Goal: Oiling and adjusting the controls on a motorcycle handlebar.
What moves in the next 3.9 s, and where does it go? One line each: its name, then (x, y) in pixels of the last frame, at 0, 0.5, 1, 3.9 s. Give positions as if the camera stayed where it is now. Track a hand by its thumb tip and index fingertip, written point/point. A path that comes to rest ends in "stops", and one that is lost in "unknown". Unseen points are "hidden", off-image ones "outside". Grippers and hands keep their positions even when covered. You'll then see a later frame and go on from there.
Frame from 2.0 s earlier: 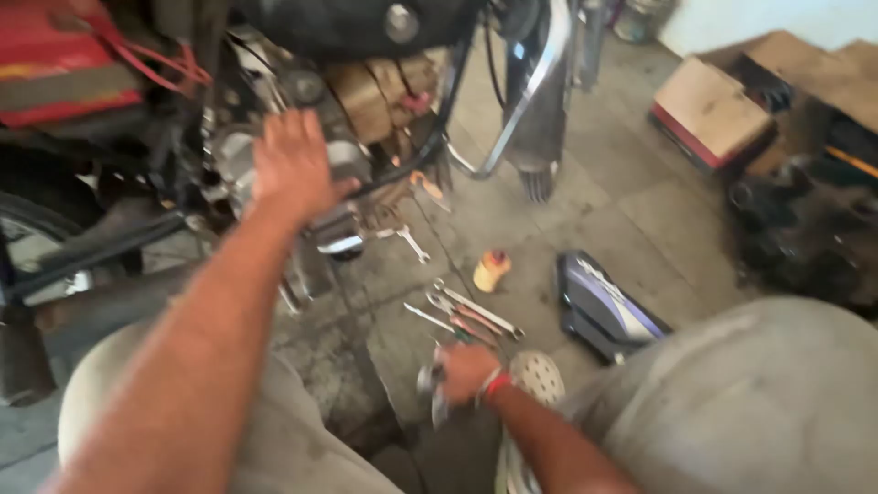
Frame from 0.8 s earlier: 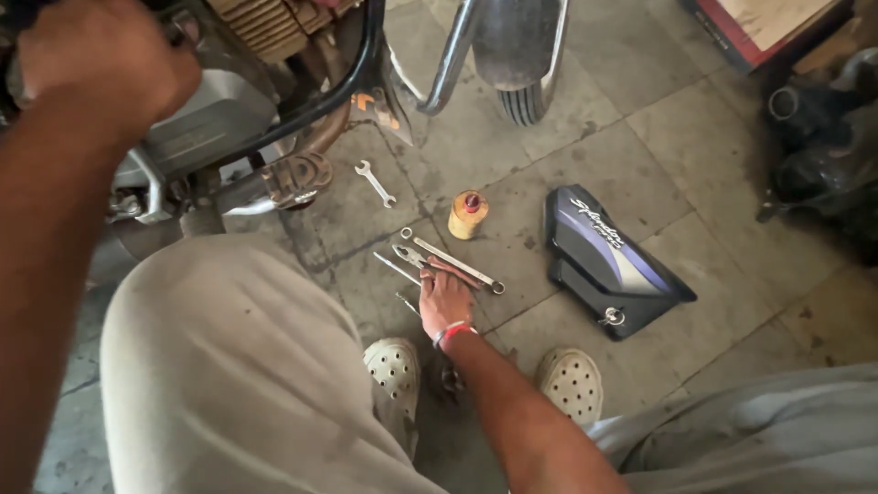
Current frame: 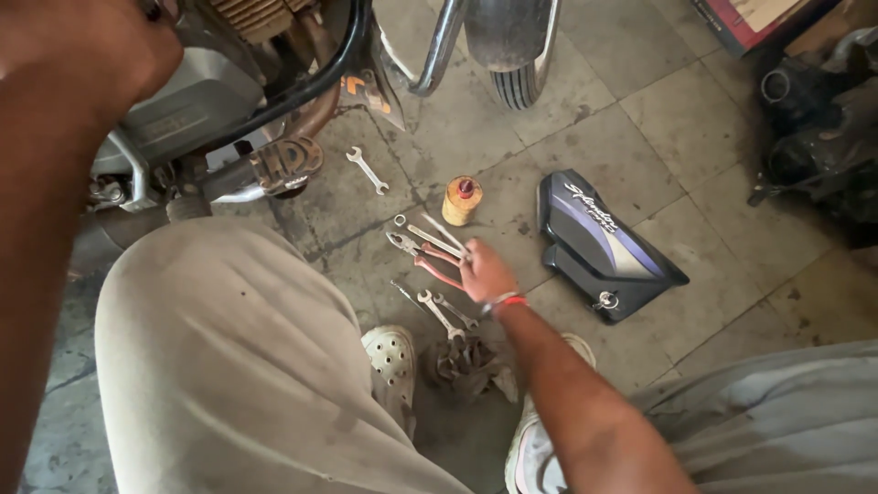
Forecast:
green-handled screwdriver: (456, 244) (422, 377) (460, 273) outside
dirty brown rag: (464, 370) (424, 405) (443, 325) hidden
left hand: (165, 26)/(140, 6) (145, 55)/(73, 38) (88, 67)/(10, 68) unknown
right hand: (465, 257)/(468, 247) (436, 417)/(448, 375) (454, 292)/(455, 291) outside

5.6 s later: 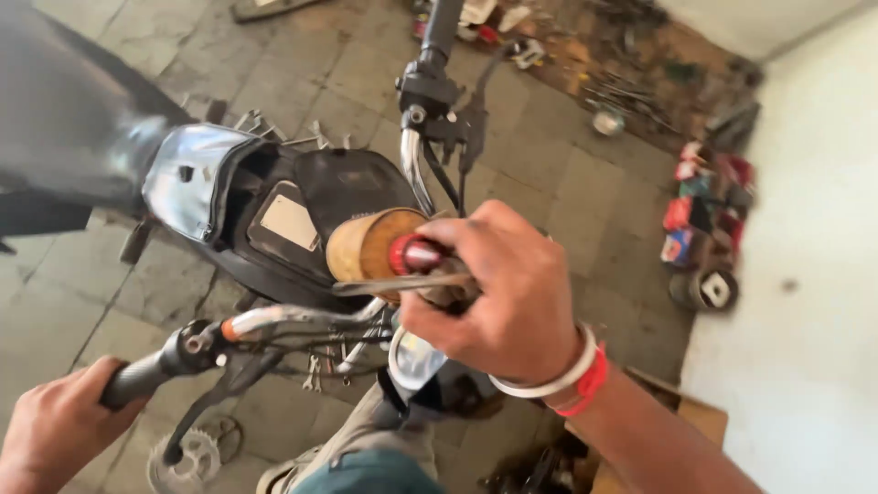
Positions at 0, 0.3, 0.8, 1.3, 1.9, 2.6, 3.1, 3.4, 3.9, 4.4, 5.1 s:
green-handled screwdriver: (418, 283) (413, 187) (378, 159) (337, 127) outside outside (1, 332) (169, 349) (217, 374) (226, 377) (499, 243)
dirty brown rag: (447, 285) (444, 213) (407, 191) (364, 166) (27, 317) (37, 319) (66, 426) (121, 419) (176, 440) (33, 471) (155, 390)
yellow oil bottle with red nozzle: (381, 252) (389, 180) (338, 179) (279, 177) outside (16, 357) stops
motorcycle handlebar with gauges: (387, 313) (365, 301) (328, 281) (295, 263) (181, 382) stops
right hand: (413, 285)/(433, 229) (416, 204)/(434, 157) unknown

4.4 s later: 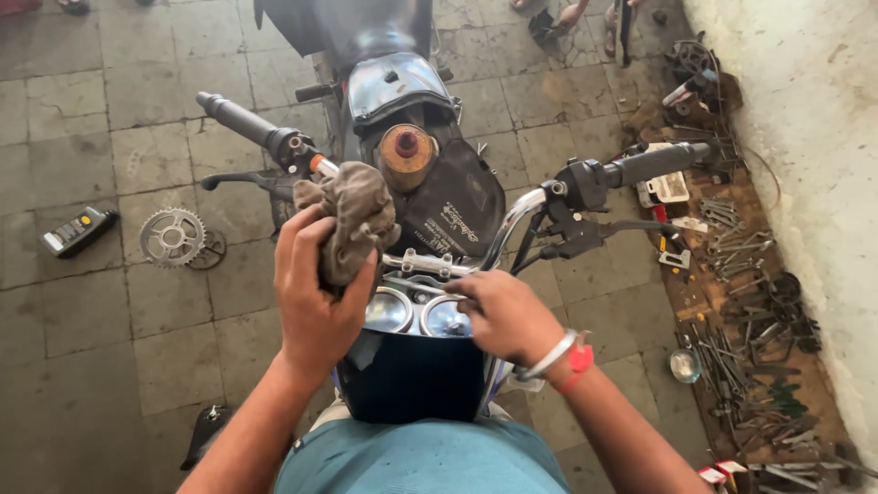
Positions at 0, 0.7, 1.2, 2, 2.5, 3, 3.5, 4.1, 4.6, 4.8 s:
green-handled screwdriver: (436, 290) (620, 429) (602, 465) (545, 467) (549, 469) hidden hidden hidden hidden hidden
dirty brown rag: (354, 220) (420, 247) (429, 250) (409, 249) stops
black clutch cable end with rubber boot: (565, 247) (565, 247) (565, 247) (553, 237) (548, 238) (545, 241) (546, 255) (564, 272) (549, 284) (552, 268)
left hand: (371, 250)/(339, 221) (420, 269)/(409, 235) (444, 290)/(441, 263) (539, 245)/(527, 241) (523, 251)/(520, 245) (521, 256)/(512, 251) (542, 243)/(520, 268) (547, 284)/(534, 278) (602, 236)/(603, 223) (600, 212)/(605, 210)
right hand: (465, 303)/(454, 287) (624, 443)/(610, 413) outside/(625, 458) (544, 477)/(531, 450) (551, 493)/(536, 464) (537, 461)/(533, 444) (551, 424)/(561, 429) (573, 273)/(578, 261) (557, 251)/(558, 247) (564, 250)/(561, 251)

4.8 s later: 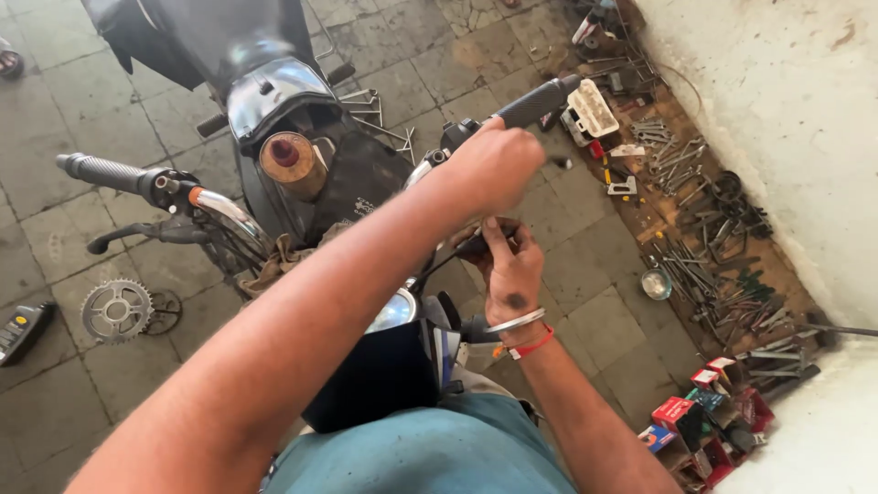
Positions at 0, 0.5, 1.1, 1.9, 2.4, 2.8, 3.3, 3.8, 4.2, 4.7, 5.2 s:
yellow oil bottle with red nozzle: (291, 163) (291, 163) (291, 163) (291, 163) (291, 163) (291, 163) (291, 163) (291, 163) (291, 178) (308, 144) (467, 255)
black clutch cable end with rubber boot: (473, 244) (474, 239) (473, 239) (470, 237) (481, 243) (490, 264) (398, 283) (307, 289) (319, 301) (318, 285) (354, 271)
left hand: (514, 173)/(517, 169) (510, 177)/(515, 166) (499, 193)/(506, 184) (501, 201)/(510, 170) (502, 192)/(508, 165) (475, 167)/(480, 144) (423, 294)/(403, 255) (339, 288)/(339, 277) (348, 299)/(347, 284) (350, 288)/(345, 275) (379, 275)/(373, 256)
right hand: (486, 221)/(486, 222) (492, 209)/(485, 215) (491, 205)/(485, 220) (489, 204)/(486, 215) (501, 216)/(496, 228) (473, 262)/(487, 253) (400, 325)/(417, 284) (412, 283)/(413, 264) (306, 203)/(321, 155) (279, 176)/(314, 117) (463, 281)/(473, 213)

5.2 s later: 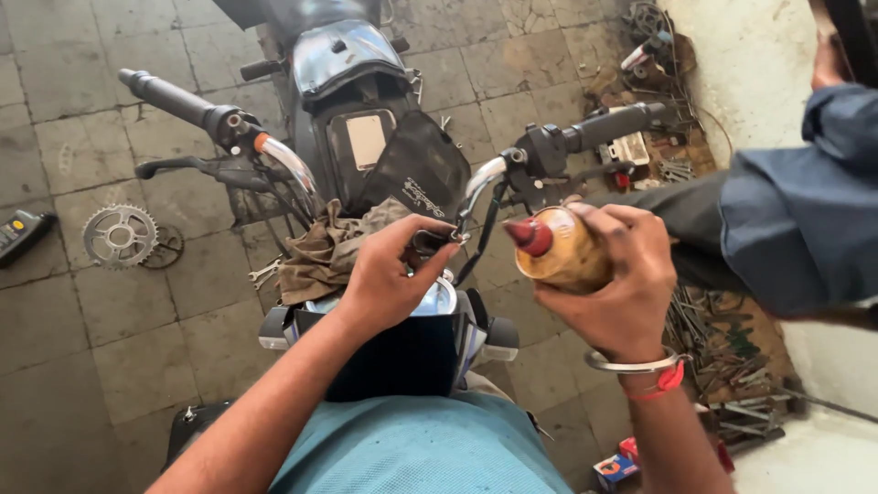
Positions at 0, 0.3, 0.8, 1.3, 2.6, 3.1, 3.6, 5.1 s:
yellow oil bottle with red nozzle: (560, 248) (549, 251) (550, 247) (551, 245) (552, 267) (552, 268) (556, 290) (559, 307)
black clutch cable end with rubber boot: (436, 240) (441, 244) (441, 244) (439, 245) (444, 259) (443, 262) (448, 255) (467, 235)
left hand: (453, 250)/(450, 230) (455, 253)/(453, 233) (457, 257)/(452, 235) (456, 257)/(451, 236) (459, 268)/(453, 250) (458, 266)/(448, 232) (461, 261)/(472, 223) (460, 216)/(467, 207)
right hand: (541, 274)/(581, 208) (532, 277)/(557, 215) (530, 267)/(554, 212) (534, 263)/(556, 213) (533, 279)/(559, 240) (533, 279)/(562, 240) (537, 299)/(581, 259) (540, 322)/(589, 276)

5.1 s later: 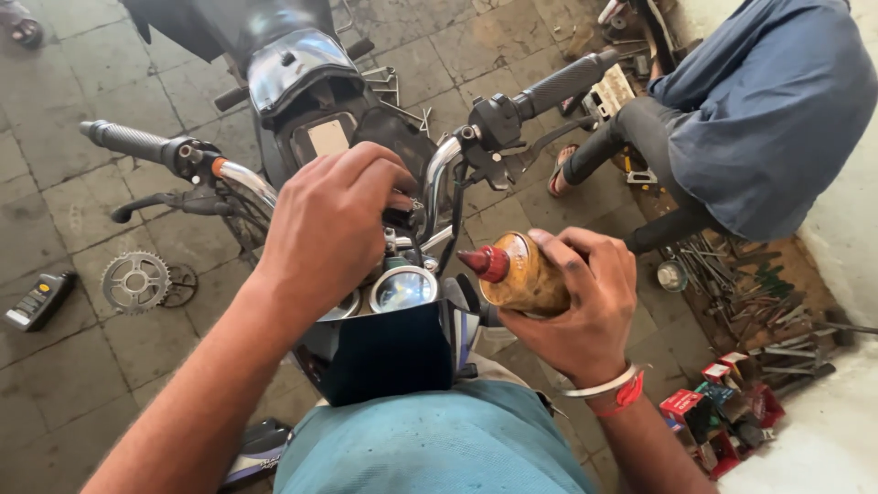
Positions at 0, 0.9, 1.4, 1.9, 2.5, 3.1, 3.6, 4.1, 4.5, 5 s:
yellow oil bottle with red nozzle: (521, 273) (495, 211) (498, 206) (500, 208) (500, 207) (509, 228) (532, 258) (530, 259) (497, 159) (320, 116)
black clutch cable end with rubber boot: (401, 215) (393, 218) (396, 214) (397, 215) (397, 215) (391, 208) (403, 215) (411, 219) (407, 245) (398, 252)
left hand: (390, 198)/(394, 188) (388, 195)/(402, 192) (381, 192)/(405, 191) (385, 195)/(407, 192) (382, 193)/(406, 192) (388, 184)/(398, 183) (388, 194)/(402, 190) (394, 202)/(407, 194) (380, 250)/(401, 234) (366, 290)/(392, 255)
right hand: (503, 292)/(534, 236) (481, 230)/(488, 167) (489, 222)/(490, 164) (489, 225)/(492, 166) (487, 225)/(498, 169) (496, 251)/(519, 193) (516, 282)/(545, 224) (497, 285)/(548, 225) (456, 187)/(511, 116) (307, 148)/(329, 85)

